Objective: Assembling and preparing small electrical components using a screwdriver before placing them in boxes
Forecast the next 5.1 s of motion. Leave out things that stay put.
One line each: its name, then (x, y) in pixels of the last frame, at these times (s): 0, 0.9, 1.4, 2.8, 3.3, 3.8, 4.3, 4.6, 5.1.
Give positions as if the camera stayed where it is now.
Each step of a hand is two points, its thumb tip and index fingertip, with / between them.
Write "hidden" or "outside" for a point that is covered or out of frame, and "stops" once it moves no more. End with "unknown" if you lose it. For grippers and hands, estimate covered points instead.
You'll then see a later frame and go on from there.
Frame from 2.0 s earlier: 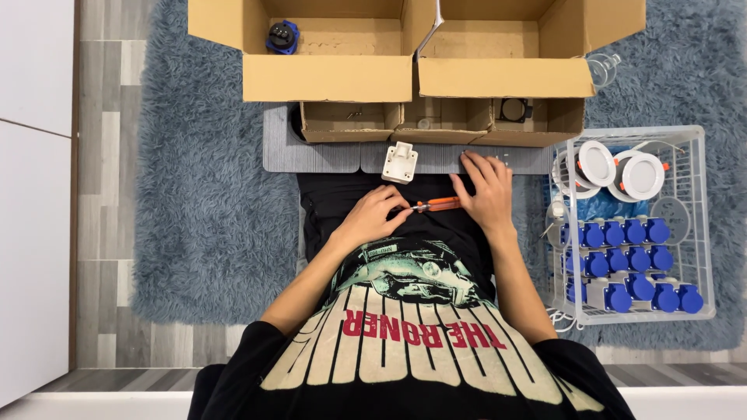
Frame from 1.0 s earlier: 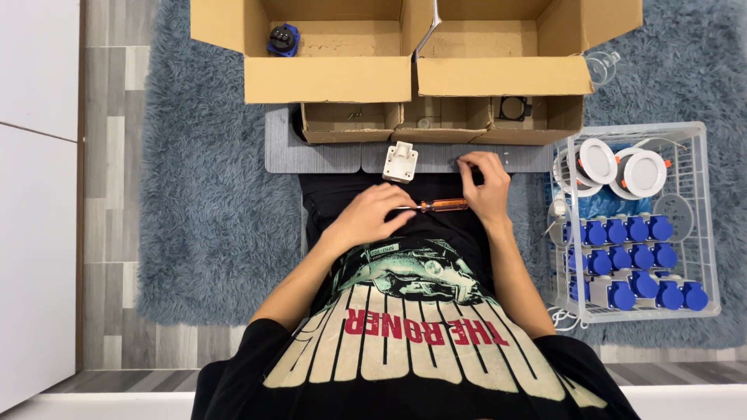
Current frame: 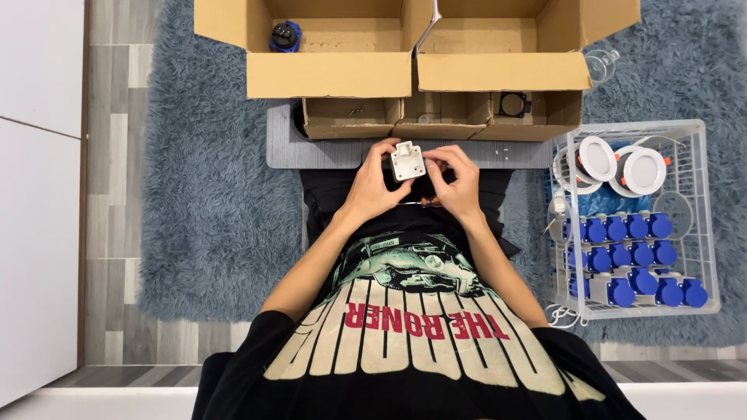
left hand: (411, 182)/(393, 152) (410, 188)/(394, 155) (411, 185)/(395, 153) (422, 182)/(417, 154) stops
right hand: (428, 160)/(423, 155) (428, 158)/(428, 155) (425, 158)/(424, 154) (413, 160)/(407, 158) stops

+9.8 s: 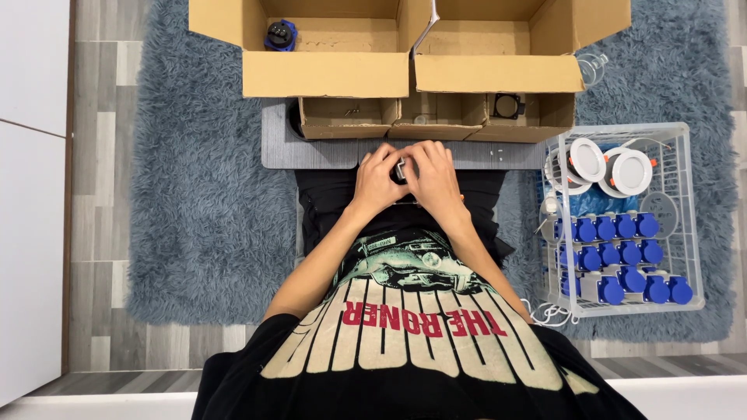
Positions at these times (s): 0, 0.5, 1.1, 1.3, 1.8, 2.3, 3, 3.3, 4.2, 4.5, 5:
right hand: (407, 159)/(402, 155) (408, 159)/(402, 155) (409, 159)/(402, 156) (409, 160)/(402, 157) (409, 160)/(402, 158) (409, 160)/(403, 157) (410, 160)/(404, 157) (410, 159)/(404, 156) (411, 160)/(404, 155) (412, 159)/(405, 156) (421, 166)/(416, 161)

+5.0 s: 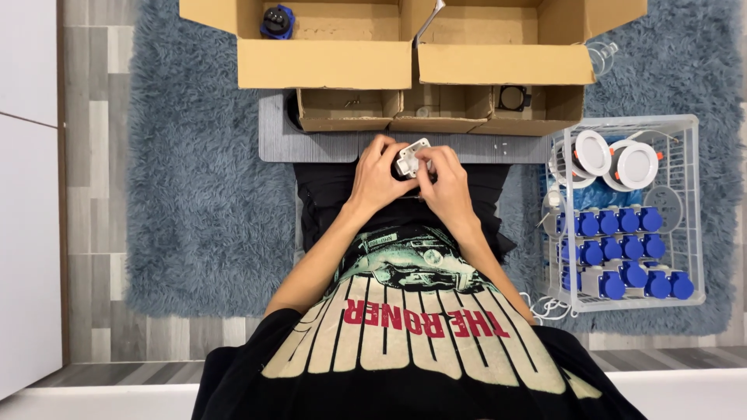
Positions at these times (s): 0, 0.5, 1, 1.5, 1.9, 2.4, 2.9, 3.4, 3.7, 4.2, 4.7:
white square plastic socket housing: (413, 159) (418, 169) (414, 170) (417, 172) (418, 172) (417, 174) (417, 173) (408, 164) (420, 163) (417, 159) (412, 152)
left hand: (418, 178)/(408, 147) (428, 195)/(403, 157) (424, 190)/(413, 155) (428, 195)/(412, 157) (421, 194)/(414, 157) (419, 196)/(415, 159) (428, 201)/(418, 157) (424, 189)/(416, 138) (422, 189)/(416, 144) (416, 180)/(411, 142) (411, 175)/(410, 137)
right hand: (422, 163)/(416, 158) (433, 160)/(433, 153) (413, 168)/(410, 158) (430, 171)/(427, 165) (418, 185)/(417, 183) (419, 189)/(414, 186) (425, 181)/(420, 179) (442, 158)/(441, 153) (443, 159)/(444, 157) (429, 161)/(425, 155) (412, 161)/(406, 156)

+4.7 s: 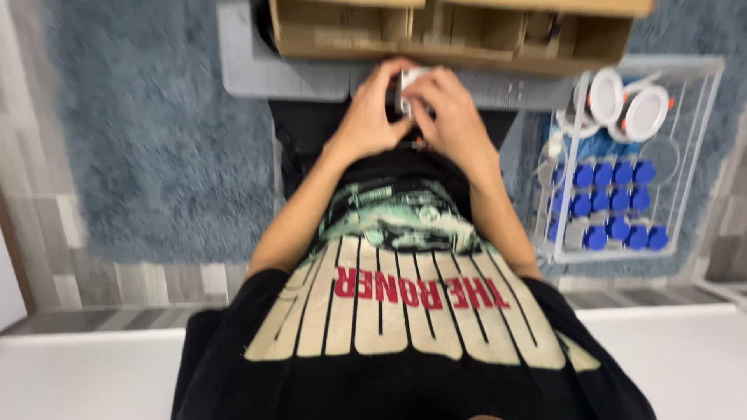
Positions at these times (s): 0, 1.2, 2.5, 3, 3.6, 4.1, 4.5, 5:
right hand: (412, 102)/(406, 95) (409, 106)/(405, 106) (410, 104)/(407, 104) (410, 104)/(406, 104) (412, 104)/(407, 104) (413, 102)/(409, 102) (412, 101)/(408, 102) (450, 92)/(449, 86)

